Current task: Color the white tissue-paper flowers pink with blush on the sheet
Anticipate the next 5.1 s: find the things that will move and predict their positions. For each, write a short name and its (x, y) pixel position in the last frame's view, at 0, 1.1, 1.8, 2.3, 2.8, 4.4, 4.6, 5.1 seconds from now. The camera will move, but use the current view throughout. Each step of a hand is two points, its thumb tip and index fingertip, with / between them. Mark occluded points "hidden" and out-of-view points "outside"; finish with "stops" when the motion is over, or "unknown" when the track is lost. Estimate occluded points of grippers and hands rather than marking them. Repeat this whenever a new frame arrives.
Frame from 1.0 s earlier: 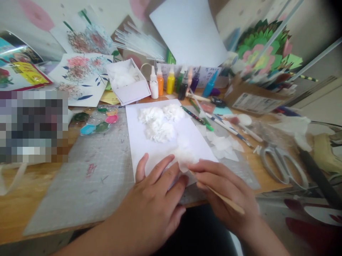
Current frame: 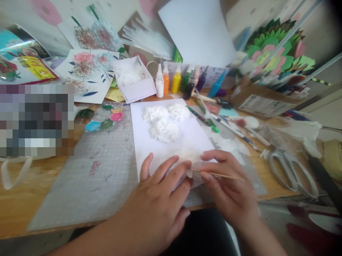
thin wooden stick: (216, 174) (251, 162) (253, 163) (190, 132) hidden hidden hidden hidden
left hand: (186, 206)/(195, 183) (188, 207)/(193, 166) (192, 194)/(197, 172) (136, 174)/(144, 159) (131, 168)/(136, 155) (130, 170)/(143, 159) (131, 168)/(140, 161) (131, 167)/(137, 161)
right hand: (205, 171)/(199, 169) (245, 159)/(244, 161) (250, 158)/(243, 157) (187, 133)/(184, 133) (242, 131)/(238, 135) (218, 130)/(215, 135) (204, 122)/(201, 121) (215, 115)/(213, 118)

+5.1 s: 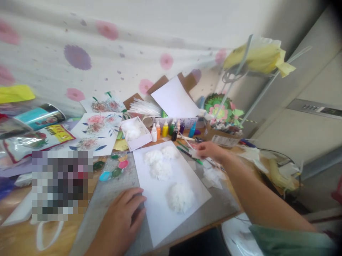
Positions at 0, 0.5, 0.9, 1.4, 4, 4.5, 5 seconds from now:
right hand: (197, 153)/(196, 156) (202, 165)/(199, 167) (213, 181)/(207, 162) (217, 177)/(211, 177) (217, 166)/(212, 167) (216, 166)/(214, 168) (215, 172)/(205, 164)

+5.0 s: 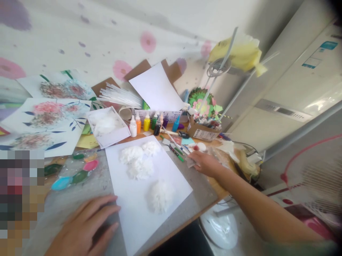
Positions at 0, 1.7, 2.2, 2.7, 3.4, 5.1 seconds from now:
small white tissue scraps: (191, 163) (189, 161) (191, 157) (174, 144) (123, 112) hidden
right hand: (196, 166)/(187, 159) (194, 162)/(188, 162) (195, 159)/(192, 161) (176, 143)/(175, 143) (129, 117)/(125, 114) (175, 146)/(170, 146)

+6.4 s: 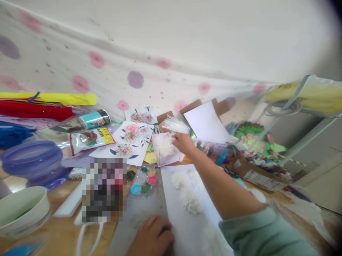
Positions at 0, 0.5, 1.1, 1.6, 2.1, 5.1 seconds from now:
left hand: (168, 248)/(172, 242) (168, 248)/(176, 238) outside outside outside unknown
right hand: (175, 142)/(174, 140) (215, 166)/(211, 165) (248, 253)/(237, 234) (273, 255)/(258, 244) outside/(251, 237) unknown

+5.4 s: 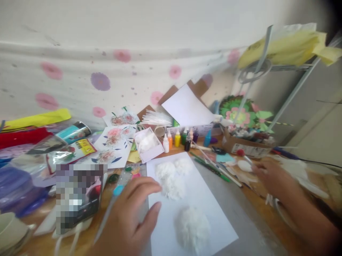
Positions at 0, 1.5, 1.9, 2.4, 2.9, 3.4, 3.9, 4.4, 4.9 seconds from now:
white-handled blush brush: (251, 162) (145, 138) (178, 147) (207, 147) (213, 147) (206, 147) (207, 157) (207, 169) (205, 160)
small white box of tissue pieces: (148, 144) (141, 137) stops
red paint bottle: hidden hidden (155, 147) (161, 148) (160, 151) (176, 146) stops
left hand: (152, 204)/(157, 194) (183, 207)/(179, 205) (162, 188)/(165, 191) (159, 157)/(155, 153) (156, 142)/(156, 143) (179, 137)/(174, 136) (177, 161)/(177, 159) (172, 186)/(175, 190) (172, 195)/(176, 197)
right hand: (252, 164)/(256, 169) (145, 140)/(148, 139) (178, 148)/(177, 148) (207, 150)/(202, 150) (212, 147)/(209, 150) (209, 149)/(204, 148) (205, 153)/(204, 153) (199, 156)/(203, 165) (202, 158)/(198, 156)

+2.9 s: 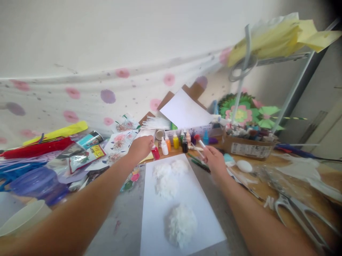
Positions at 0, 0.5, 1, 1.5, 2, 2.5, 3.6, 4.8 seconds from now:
white-handled blush brush: (204, 146) (198, 147) (197, 156) (196, 168) (197, 159) (197, 161) (181, 177) (195, 167)
red paint bottle: (156, 151) (172, 147) stops
left hand: (151, 143)/(152, 145) (174, 139)/(170, 138) (167, 160)/(168, 159) (162, 183)/(165, 187) (161, 191)/(165, 193) (162, 192)/(166, 193) (160, 182)/(163, 185) (105, 180)/(106, 170)
right hand: (203, 147)/(201, 149) (201, 148)/(197, 148) (194, 152)/(195, 153) (188, 156)/(194, 164) (193, 157)/(191, 155) (192, 159)/(189, 160) (182, 177)/(178, 179) (187, 169)/(189, 168)

